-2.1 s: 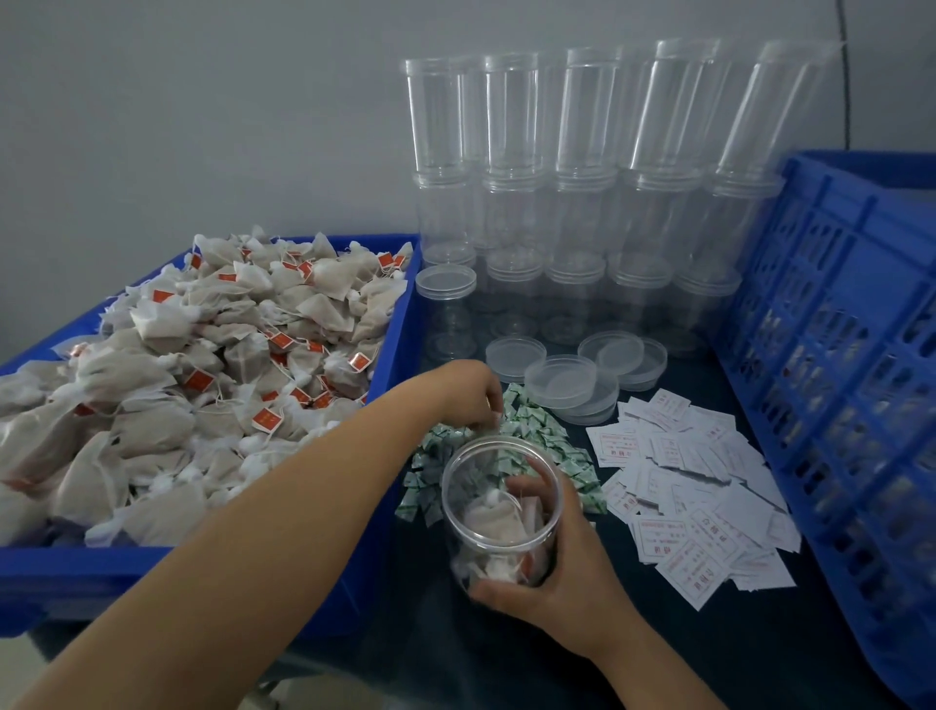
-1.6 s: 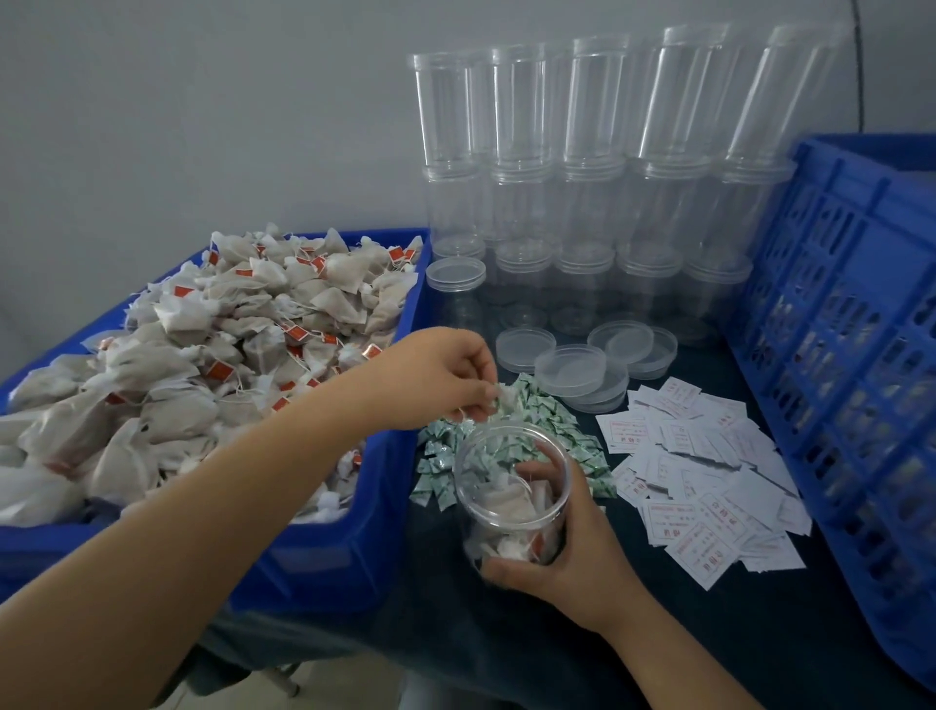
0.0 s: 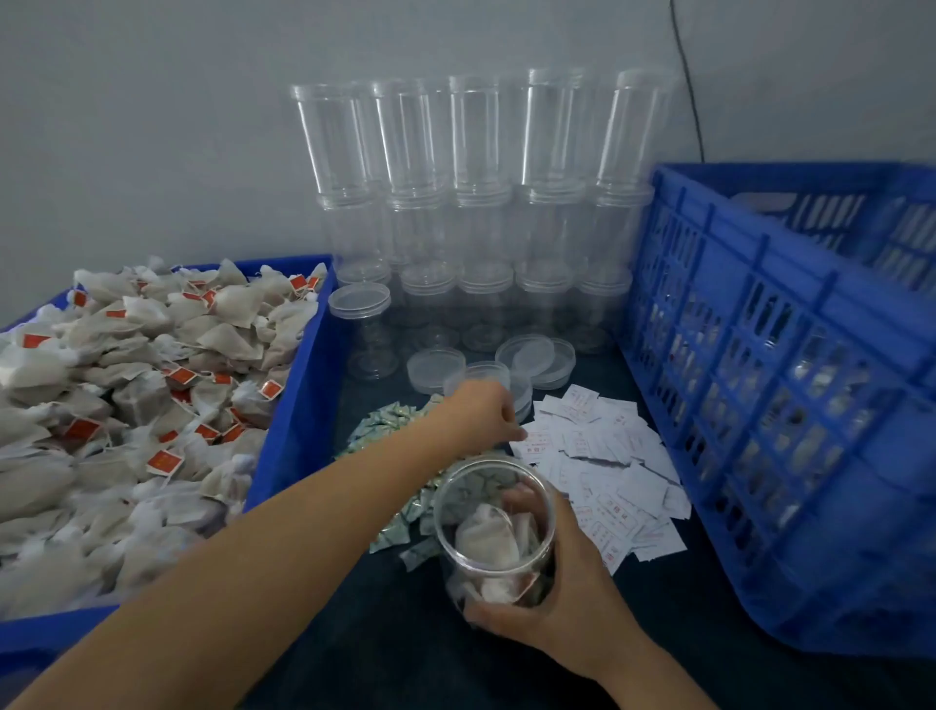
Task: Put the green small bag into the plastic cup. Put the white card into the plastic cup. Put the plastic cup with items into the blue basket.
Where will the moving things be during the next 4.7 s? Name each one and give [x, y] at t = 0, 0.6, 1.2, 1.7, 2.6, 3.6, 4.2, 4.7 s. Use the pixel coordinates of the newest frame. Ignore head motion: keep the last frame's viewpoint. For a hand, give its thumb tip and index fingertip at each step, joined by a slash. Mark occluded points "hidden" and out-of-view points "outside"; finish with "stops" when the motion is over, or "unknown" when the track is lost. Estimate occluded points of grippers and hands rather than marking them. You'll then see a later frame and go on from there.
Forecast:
clear plastic jar with tea bags: [494, 539] [516, 535] [517, 532] [517, 534] [525, 560] [536, 556] [637, 411] [864, 147]
white card with red print: hidden hidden [534, 437] [529, 380] [538, 523] [539, 541] [620, 401] [836, 155]
left hand: [523, 431]/[497, 432] [535, 441]/[519, 425] [529, 412]/[514, 413] [526, 358]/[535, 363] [523, 480]/[543, 481] [596, 676]/[502, 496] [682, 510]/[572, 378] [609, 417]/[592, 374]
right hand: [460, 612]/[499, 473] [483, 600]/[514, 484] [484, 599]/[516, 485] [482, 606]/[523, 472] [479, 601]/[526, 473] [537, 632]/[518, 479] [635, 444]/[582, 327] [855, 124]/[898, 66]

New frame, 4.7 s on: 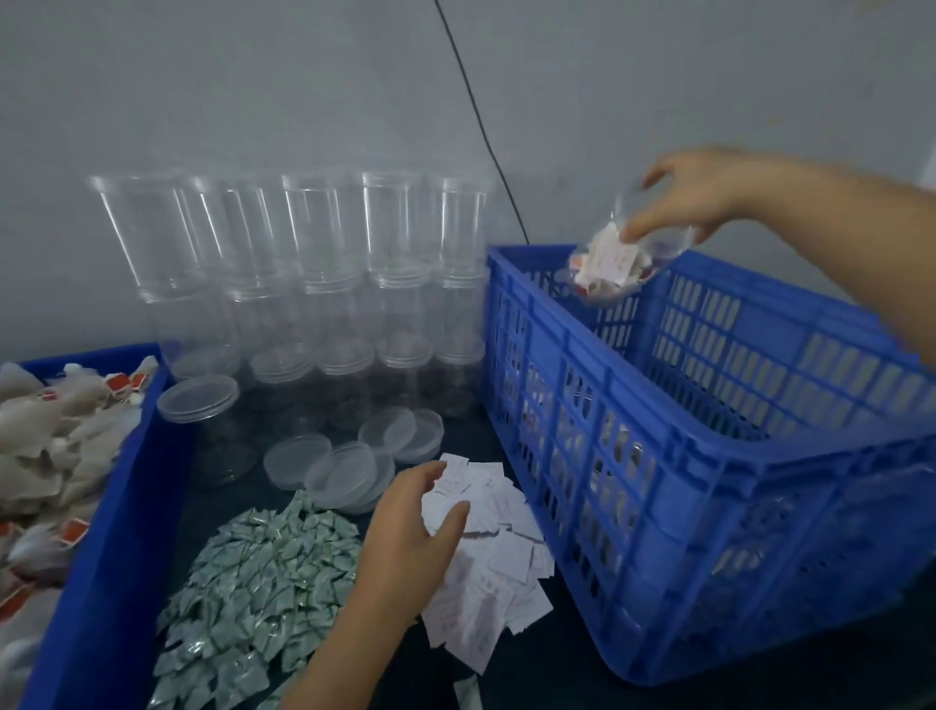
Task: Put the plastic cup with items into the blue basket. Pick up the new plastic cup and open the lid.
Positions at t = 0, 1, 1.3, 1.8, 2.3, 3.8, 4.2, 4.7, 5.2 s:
clear plastic jar: [214, 433] [214, 433] [214, 433] [214, 433] [206, 440] [297, 567] [226, 693] [216, 593] [186, 507]
clear round plastic lid: [199, 397] [199, 397] [199, 397] [199, 397] [188, 398] [313, 538] [291, 609] [436, 406] [404, 453]
left hand: [466, 501]/[448, 458] [469, 459]/[462, 434] [415, 481]/[411, 458] [288, 542]/[270, 509] [262, 558]/[229, 533] [310, 638]/[277, 490] [175, 662]/[289, 652] [168, 632]/[251, 530] [221, 567]/[167, 457]
right hand: [615, 238]/[637, 193] [614, 384]/[610, 363] [569, 275]/[570, 268] [186, 368]/[221, 334] [158, 427]/[205, 380] [288, 508]/[282, 498] [321, 675]/[248, 516] [453, 403]/[466, 346] [389, 459]/[425, 432]

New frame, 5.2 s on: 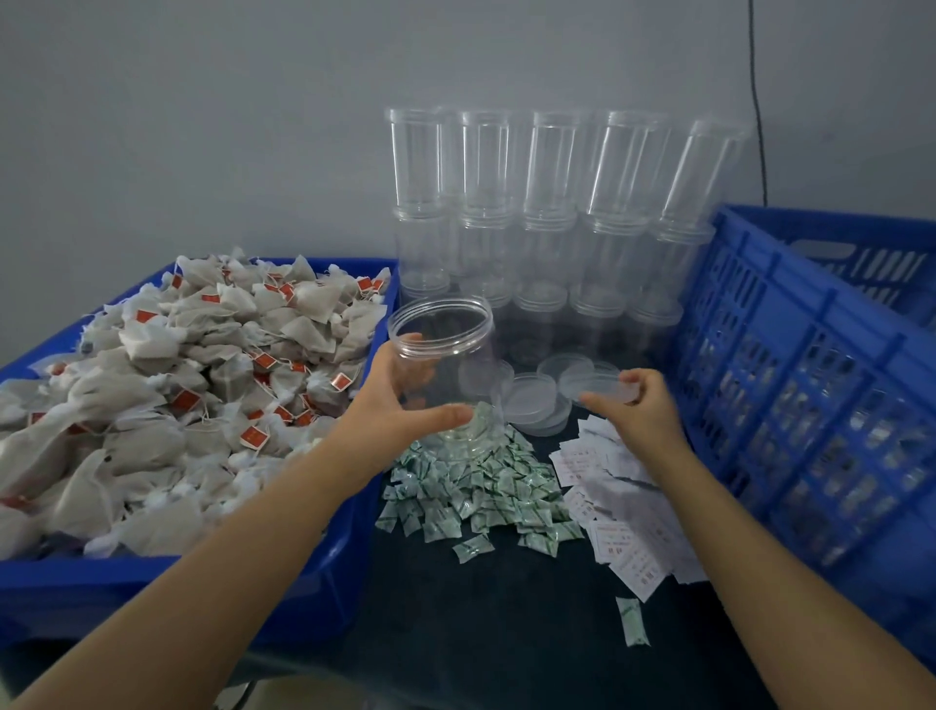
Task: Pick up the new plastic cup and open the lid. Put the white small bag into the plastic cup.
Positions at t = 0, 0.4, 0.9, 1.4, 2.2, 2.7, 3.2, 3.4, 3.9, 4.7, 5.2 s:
clear plastic jar: [448, 373] [457, 379] [460, 378] [450, 423] [419, 511] stops
clear round plastic lid: [603, 386] [577, 364] [590, 388] stops
white tea bag with red tag: hidden hidden hidden hidden hidden [331, 411] [325, 359] [350, 361] [429, 481] [424, 513] [421, 534]
left hand: [476, 422]/[430, 336] [486, 418]/[441, 337] [486, 422]/[443, 340] [441, 466]/[449, 382] [346, 444]/[342, 423] [342, 406]/[333, 414] [333, 340]/[320, 338] [364, 340]/[349, 331] [439, 457]/[436, 452] [444, 527]/[445, 524] [427, 458]/[446, 466]
right hand: [581, 391]/[616, 376] [555, 372]/[602, 347] [545, 340]/[575, 311] [428, 458]/[465, 367] [388, 571]/[431, 457] [387, 573]/[429, 460] [388, 568]/[436, 454] stops

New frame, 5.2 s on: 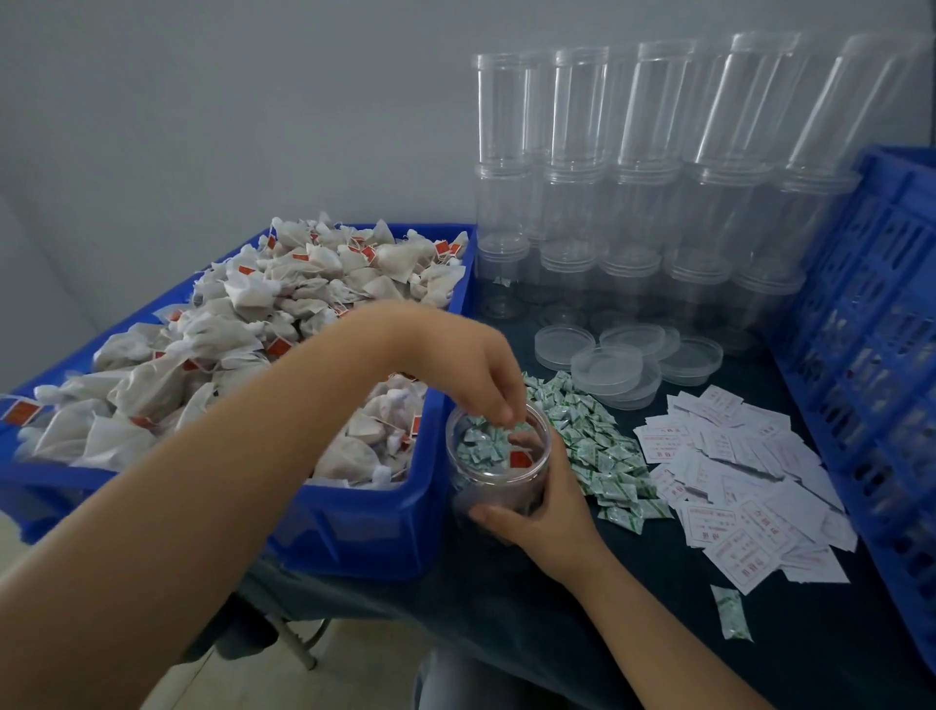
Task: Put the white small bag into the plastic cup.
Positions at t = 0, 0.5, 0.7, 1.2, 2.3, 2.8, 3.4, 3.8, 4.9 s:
white tea bag with red tag: hidden hidden hidden [393, 403] [506, 421] [514, 480] [508, 496] [507, 492] [498, 497]
left hand: [510, 414]/[529, 424] [421, 416]/[417, 389] [405, 421]/[397, 418] [408, 416]/[390, 400] [521, 422]/[531, 409] [520, 466]/[530, 469] [518, 491]/[518, 498] [507, 416]/[534, 439] [381, 385]/[384, 387]
right hand: [462, 519]/[511, 409] [466, 525]/[515, 415] [466, 525]/[514, 415] [465, 521]/[518, 412] [460, 514]/[512, 406] [463, 508]/[512, 407] [465, 513]/[512, 417] [467, 514]/[512, 415] [543, 451]/[534, 468]

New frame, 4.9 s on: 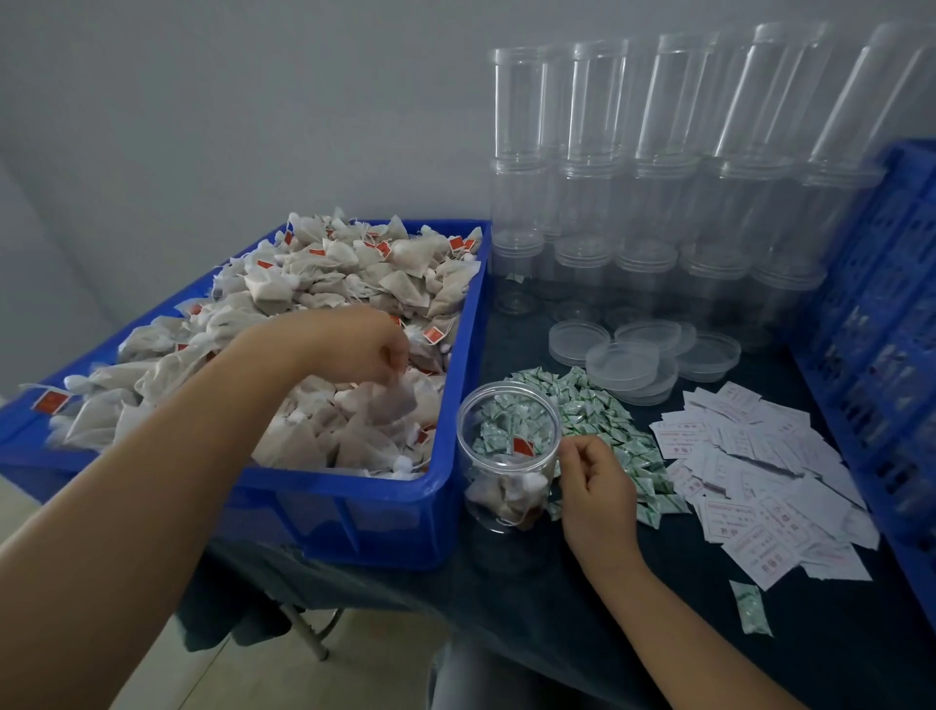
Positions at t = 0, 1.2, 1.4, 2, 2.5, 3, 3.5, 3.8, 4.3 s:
white tea bag with red tag: [386, 398] [513, 444] [511, 460] [503, 473] [496, 469] stops
white tea bag with red tag: hidden hidden hidden hidden hidden hidden hidden [404, 376] [440, 334]
left hand: [399, 377]/[402, 379] [523, 411]/[524, 422] [523, 425]/[524, 439] [517, 439]/[527, 464] [442, 326]/[452, 323] [405, 388]/[401, 379] [399, 393]/[392, 373] [412, 343]/[404, 336] [455, 314]/[447, 308]
right hand: [560, 445]/[551, 462] [506, 487]/[533, 412] [493, 496]/[527, 409] stops

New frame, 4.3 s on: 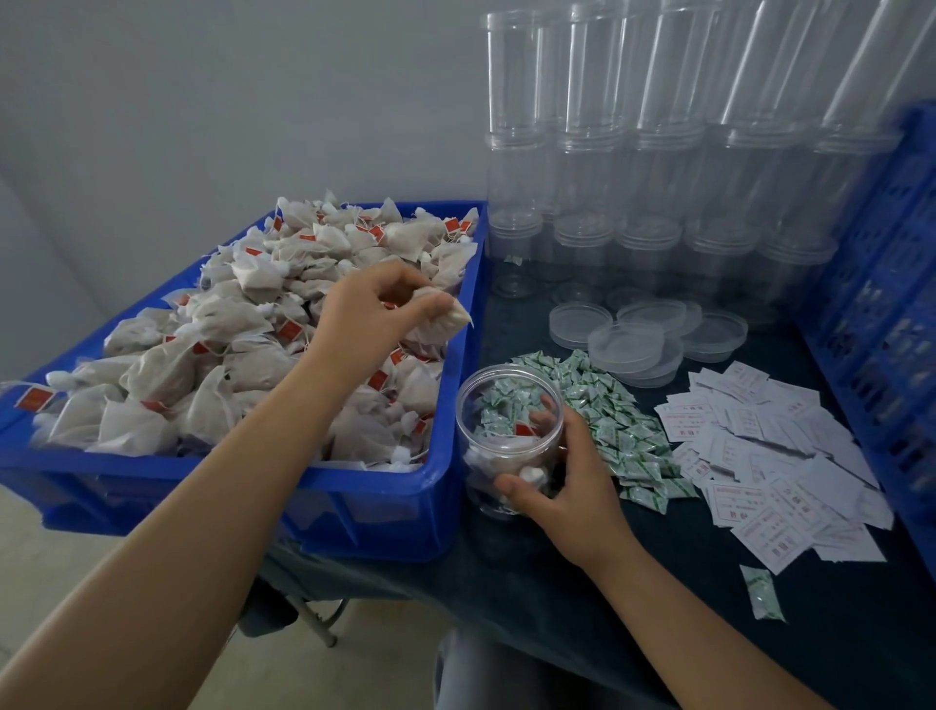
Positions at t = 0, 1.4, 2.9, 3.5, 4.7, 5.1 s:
white tea bag with red tag: [436, 318] [509, 459] [502, 439] [501, 438] hidden hidden
white tea bag with red tag: hidden hidden hidden [424, 308] [523, 413] [532, 429]
left hand: [451, 296]/[442, 290] [531, 442]/[521, 450] [389, 365]/[380, 358] [424, 288]/[421, 300] [542, 393]/[539, 390] [546, 410]/[553, 410]

